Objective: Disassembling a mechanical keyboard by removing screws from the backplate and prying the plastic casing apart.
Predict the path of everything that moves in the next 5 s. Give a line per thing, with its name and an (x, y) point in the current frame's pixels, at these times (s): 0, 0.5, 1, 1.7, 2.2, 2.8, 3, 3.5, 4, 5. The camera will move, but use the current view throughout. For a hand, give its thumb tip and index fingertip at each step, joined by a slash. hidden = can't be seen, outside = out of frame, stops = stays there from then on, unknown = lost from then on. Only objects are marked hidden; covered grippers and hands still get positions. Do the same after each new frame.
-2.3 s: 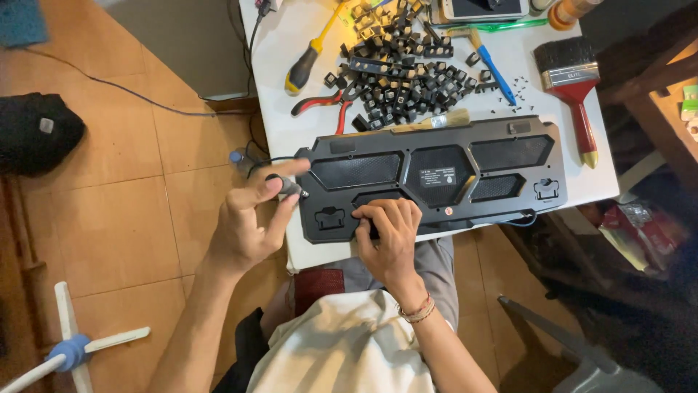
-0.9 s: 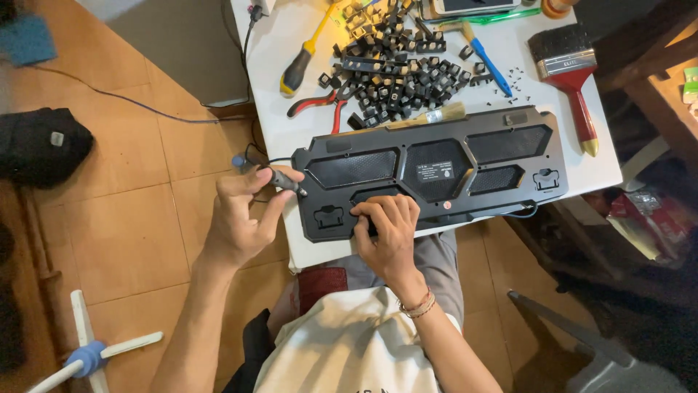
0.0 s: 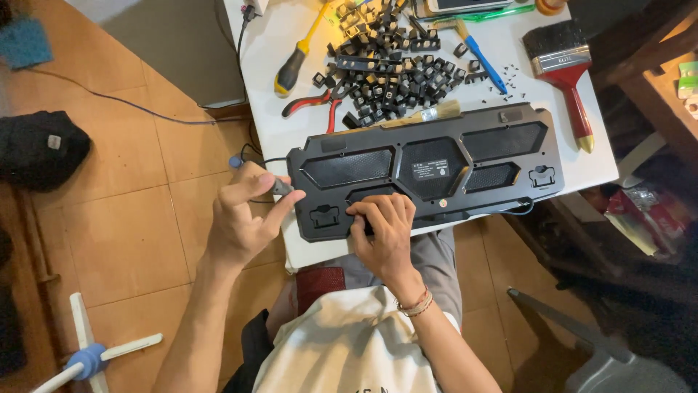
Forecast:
gray precision screwdriver: (277, 187) (265, 178) (277, 188) (283, 187) (277, 182) (270, 189) (258, 192) (284, 180) (413, 135) (412, 95)
left hand: (293, 193)/(267, 174) (292, 191)/(253, 170) (289, 195)/(264, 174) (306, 198)/(275, 174) (291, 189)/(267, 163) (290, 198)/(253, 172) (287, 193)/(231, 179) (315, 184)/(239, 162) (436, 151)/(381, 102) (434, 109)/(385, 65)
right hand: (359, 212)/(351, 214) (361, 213)/(351, 214) (360, 214)/(350, 215) (360, 213)/(350, 214) (361, 213)/(351, 214) (361, 213)/(352, 215) (361, 213)/(351, 214) (351, 213)/(361, 185) (452, 172)/(457, 165) (501, 105)/(495, 95)

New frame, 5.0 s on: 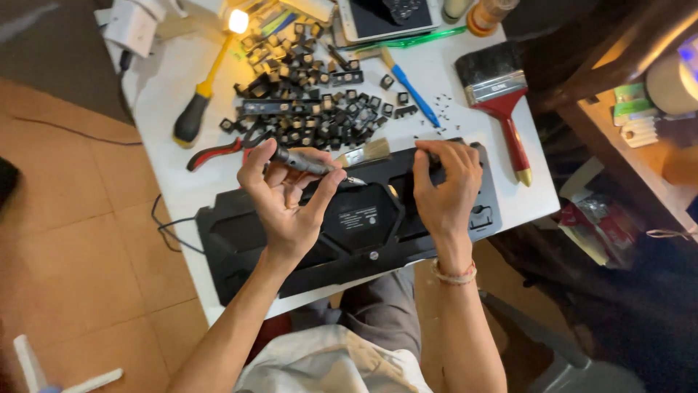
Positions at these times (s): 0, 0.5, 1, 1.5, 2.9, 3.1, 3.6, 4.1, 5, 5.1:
gray precision screwdriver: (309, 165) (175, 217) (205, 226) (231, 218) (218, 210) (212, 215) (201, 211) (217, 209) (207, 211) (210, 210)
left hand: (339, 175)/(268, 137) (207, 215)/(114, 207) (238, 226)/(188, 213) (250, 212)/(222, 208) (239, 218)/(209, 203) (243, 217)/(193, 202) (234, 221)/(184, 197) (238, 215)/(203, 200) (240, 211)/(182, 194) (230, 216)/(185, 192)
right hand: (424, 154)/(416, 144) (321, 211)/(314, 204) (319, 209)/(313, 201) (318, 211)/(312, 201) (346, 208)/(350, 181) stops

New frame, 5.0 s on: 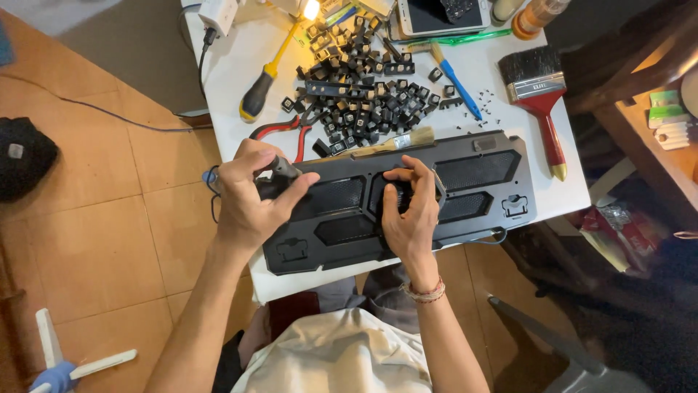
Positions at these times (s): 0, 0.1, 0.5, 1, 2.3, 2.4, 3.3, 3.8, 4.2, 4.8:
gray precision screwdriver: (282, 169) (289, 166) (271, 171) (276, 170) (288, 181) (285, 179) (281, 178) (261, 170) (270, 173) (292, 184)
left hand: (308, 174)/(267, 149) (300, 177)/(273, 146) (295, 175)/(242, 151) (299, 173)/(282, 169) (301, 184)/(282, 168) (298, 185)/(270, 168) (299, 182)/(269, 163) (286, 174)/(228, 152) (287, 175)/(244, 154) (305, 185)/(287, 175)

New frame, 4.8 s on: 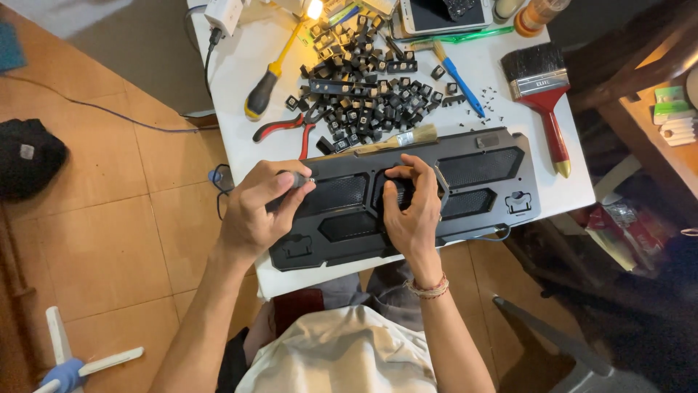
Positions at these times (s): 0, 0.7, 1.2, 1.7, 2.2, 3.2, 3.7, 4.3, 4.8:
gray precision screwdriver: (298, 179) (296, 178) (298, 175) (300, 173) (295, 172) (267, 163) (354, 181) (373, 192) (373, 191)
left hand: (310, 180)/(293, 170) (308, 179)/(287, 166) (312, 184)/(320, 174) (310, 184)/(293, 169) (302, 177)/(282, 156) (287, 168)/(234, 142) (307, 188)/(296, 133) (310, 187)/(298, 164) (295, 174)/(293, 167)
right hand: (392, 184)/(404, 157) (386, 186)/(397, 159) (386, 186)/(398, 159) (348, 192)/(350, 167) (347, 193)/(351, 169) (343, 193)/(347, 170) (328, 191)/(330, 176) (348, 193)/(378, 172) (349, 192)/(422, 175)

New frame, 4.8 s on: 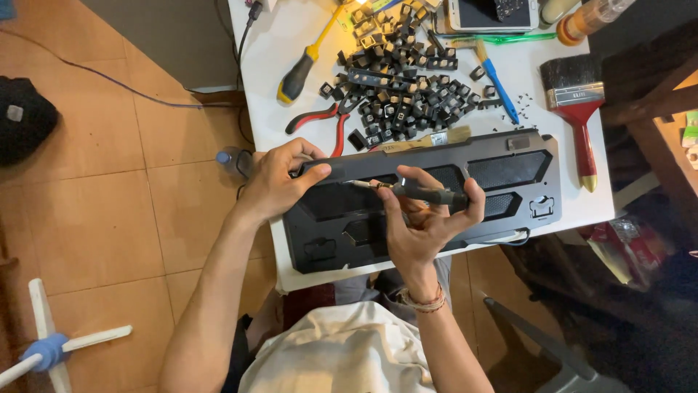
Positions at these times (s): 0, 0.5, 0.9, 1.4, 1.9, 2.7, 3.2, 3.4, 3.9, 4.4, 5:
gray precision screwdriver: (414, 192) (402, 194) (370, 194) (356, 186) (351, 194) (345, 191) (384, 200) (386, 200) (385, 199) (383, 202) (354, 156)
left hand: (328, 166)/(325, 159) (328, 167)/(325, 158) (326, 170)/(323, 160) (329, 169)/(320, 169) (329, 170)/(321, 171) (328, 170)/(325, 165) (329, 168)/(326, 162) (330, 168)/(325, 162) (331, 168)/(327, 163) (335, 186)/(328, 160) (325, 193)/(316, 168)
right hand: (386, 190)/(470, 180) (372, 193)/(448, 181) (352, 196)/(373, 190) (369, 186)/(392, 196) (371, 196)/(380, 204) (368, 193)/(355, 186) (386, 206)/(389, 202) (388, 212)/(391, 201) (382, 209)/(385, 196) (386, 210)/(392, 205) (355, 197)/(368, 182)

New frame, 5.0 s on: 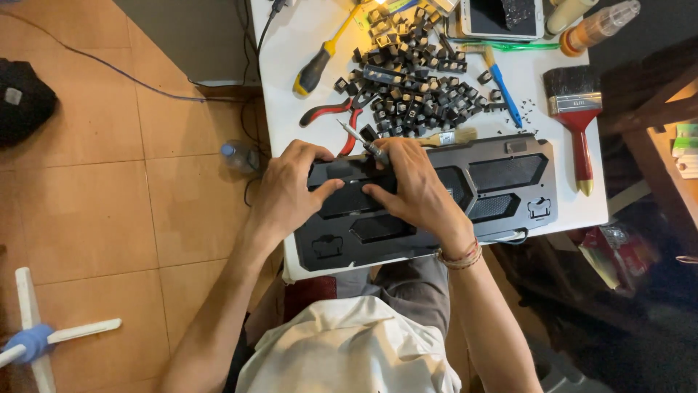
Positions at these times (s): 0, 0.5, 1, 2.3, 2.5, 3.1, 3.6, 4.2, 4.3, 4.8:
black keyboard: (424, 202) (425, 203) (427, 205) (448, 194) (462, 200) (469, 213) (475, 218) (480, 230) stops
gray precision screwdriver: (370, 147) (354, 143) (347, 147) (413, 120) (453, 126) (430, 126) (432, 132) (422, 152) (422, 156) (434, 146)
left hand: (338, 183)/(330, 158) (339, 192)/(326, 165) (341, 201)/(327, 168) (310, 180)/(300, 146) (345, 189)/(302, 158) (370, 208)/(335, 196) (374, 208)/(354, 193) (364, 216)/(354, 203) (364, 220)/(354, 207) (356, 207)/(365, 183)
right hand: (367, 187)/(383, 172) (368, 191)/(371, 162) (369, 191)/(370, 166) (387, 179)/(416, 156) (403, 169)/(431, 173) (404, 174)/(443, 176) (410, 177)/(445, 183) (408, 196)/(436, 206) (410, 198)/(439, 210) (414, 184)/(443, 198)

